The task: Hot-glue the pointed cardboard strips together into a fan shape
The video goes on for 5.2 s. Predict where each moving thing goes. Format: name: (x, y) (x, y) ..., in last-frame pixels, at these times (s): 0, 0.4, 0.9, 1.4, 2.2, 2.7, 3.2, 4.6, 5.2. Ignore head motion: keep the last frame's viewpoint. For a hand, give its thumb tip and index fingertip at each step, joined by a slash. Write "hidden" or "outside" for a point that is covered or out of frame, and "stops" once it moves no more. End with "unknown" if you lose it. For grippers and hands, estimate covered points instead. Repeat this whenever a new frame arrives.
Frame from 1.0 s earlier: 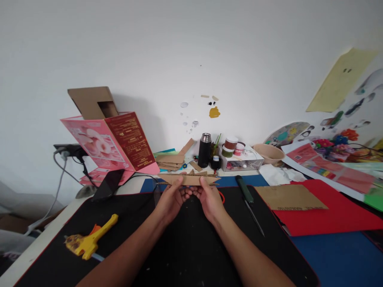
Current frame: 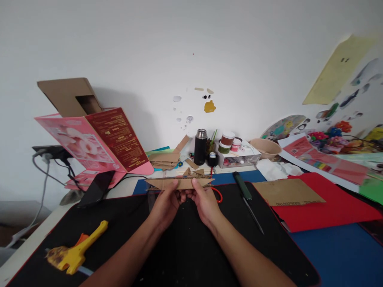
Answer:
pointed cardboard strip assembly: (181, 183) (182, 183) (181, 183) (181, 184) (182, 184) (181, 184) (183, 183) (177, 176) (178, 179)
left hand: (180, 180)/(183, 178) (179, 179)/(183, 182) (179, 179)/(180, 184) (177, 179)/(179, 186) (178, 180)/(180, 189) (177, 179)/(178, 190) (178, 178)/(181, 191) (175, 170)/(177, 183) (178, 175)/(181, 185)
right hand: (193, 179)/(187, 182) (193, 178)/(186, 185) (193, 178)/(184, 187) (191, 179)/(184, 188) (192, 180)/(186, 188) (186, 185)/(183, 194) (187, 185)/(184, 200) (181, 177)/(178, 185) (188, 178)/(182, 188)

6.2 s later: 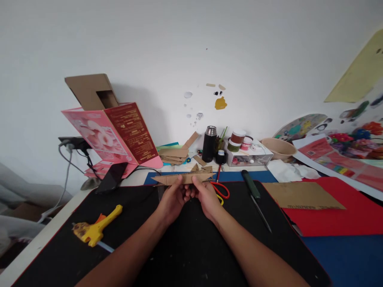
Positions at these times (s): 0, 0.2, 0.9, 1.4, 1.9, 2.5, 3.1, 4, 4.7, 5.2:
pointed cardboard strip assembly: (184, 179) (186, 177) (185, 177) (186, 177) (187, 177) (187, 176) (188, 177) (188, 188) (186, 191) (185, 196)
left hand: (184, 175)/(187, 188) (180, 173)/(183, 182) (177, 173)/(179, 181) (179, 174)/(179, 184) (181, 175)/(182, 183) (181, 175)/(184, 184) (183, 177)/(184, 183) (184, 175)/(189, 178) (192, 192)/(197, 183) (190, 194)/(196, 194)
right hand: (193, 176)/(189, 189) (195, 175)/(191, 187) (196, 175)/(192, 191) (197, 174)/(197, 194) (199, 173)/(203, 193) (201, 172)/(198, 188) (202, 170)/(202, 188) (203, 171)/(201, 193) (203, 170)/(197, 186) (202, 171)/(200, 185)

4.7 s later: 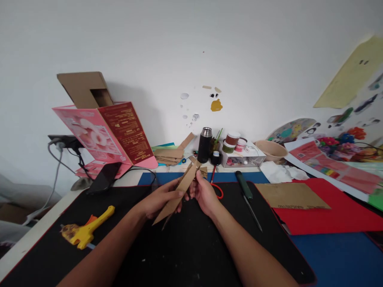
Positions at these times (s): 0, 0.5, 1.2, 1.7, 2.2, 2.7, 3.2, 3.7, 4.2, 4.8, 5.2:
pointed cardboard strip assembly: (180, 191) (179, 196) (183, 201) (183, 201) (184, 199) (186, 202) (187, 203) (187, 203) (187, 193) (185, 201) (187, 200)
left hand: (186, 193)/(191, 184) (183, 195)/(190, 195) (194, 205)/(195, 199) (193, 202)/(195, 196) (184, 210)/(195, 198) (190, 221)/(197, 198) (192, 223)/(198, 198) (192, 224)/(197, 199) (195, 211)/(195, 195) (184, 185)/(191, 187) (183, 186)/(186, 185)
right hand: (198, 171)/(192, 186) (196, 172)/(194, 186) (194, 172)/(196, 185) (195, 172)/(193, 183) (199, 169)/(199, 182) (196, 171)/(193, 182) (195, 171)/(189, 180) (195, 171)/(189, 181) (197, 171)/(194, 185) (194, 172)/(191, 186) (192, 173)/(183, 180)

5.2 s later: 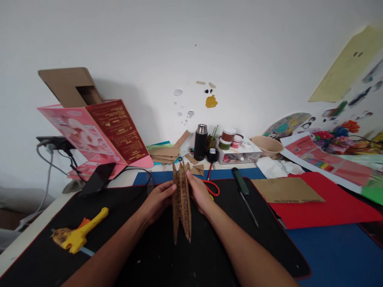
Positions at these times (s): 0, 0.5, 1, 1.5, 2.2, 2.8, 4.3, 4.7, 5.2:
pointed cardboard strip assembly: (182, 199) (162, 194) (169, 195) (170, 196) (173, 200) (171, 200) (172, 191) (172, 191) (166, 185)
left hand: (177, 185)/(181, 183) (171, 184)/(169, 180) (169, 180)/(164, 170) (162, 175)/(174, 181) (167, 180)/(174, 180) (169, 180)/(172, 181) (176, 188)/(178, 180) (176, 188)/(177, 181) (166, 175)/(174, 178)
right hand: (187, 171)/(179, 179) (171, 187)/(169, 189) (171, 188)/(171, 189) (172, 186)/(174, 194) (170, 191)/(169, 193) (171, 193)/(171, 200) (173, 191)/(171, 196) (173, 191)/(170, 195) (169, 196)/(170, 203)

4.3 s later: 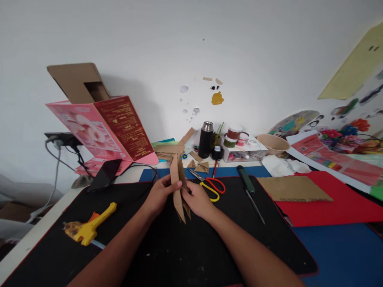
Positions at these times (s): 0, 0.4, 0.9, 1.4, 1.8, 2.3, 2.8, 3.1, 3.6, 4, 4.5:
pointed cardboard strip assembly: (179, 187) (179, 187) (173, 181) (169, 182) (165, 180) (166, 180) (172, 183) (178, 190) (186, 199) (184, 203) (182, 203)
left hand: (183, 184)/(184, 177) (183, 184)/(183, 177) (173, 171)/(181, 174) (172, 170)/(176, 174) (162, 166)/(171, 169) (165, 167)/(173, 168) (171, 169)/(183, 176) (177, 175)/(190, 187) (185, 185)/(191, 182) (183, 180)/(188, 185) (189, 179)/(189, 173)
right hand: (180, 187)/(177, 192) (180, 187)/(177, 191) (176, 192)/(176, 199) (172, 196)/(174, 202) (173, 191)/(174, 199) (173, 191)/(174, 199) (187, 174)/(182, 184) (192, 170)/(188, 178) (189, 173)/(189, 180) (187, 176)/(185, 179) (186, 178)/(183, 174)

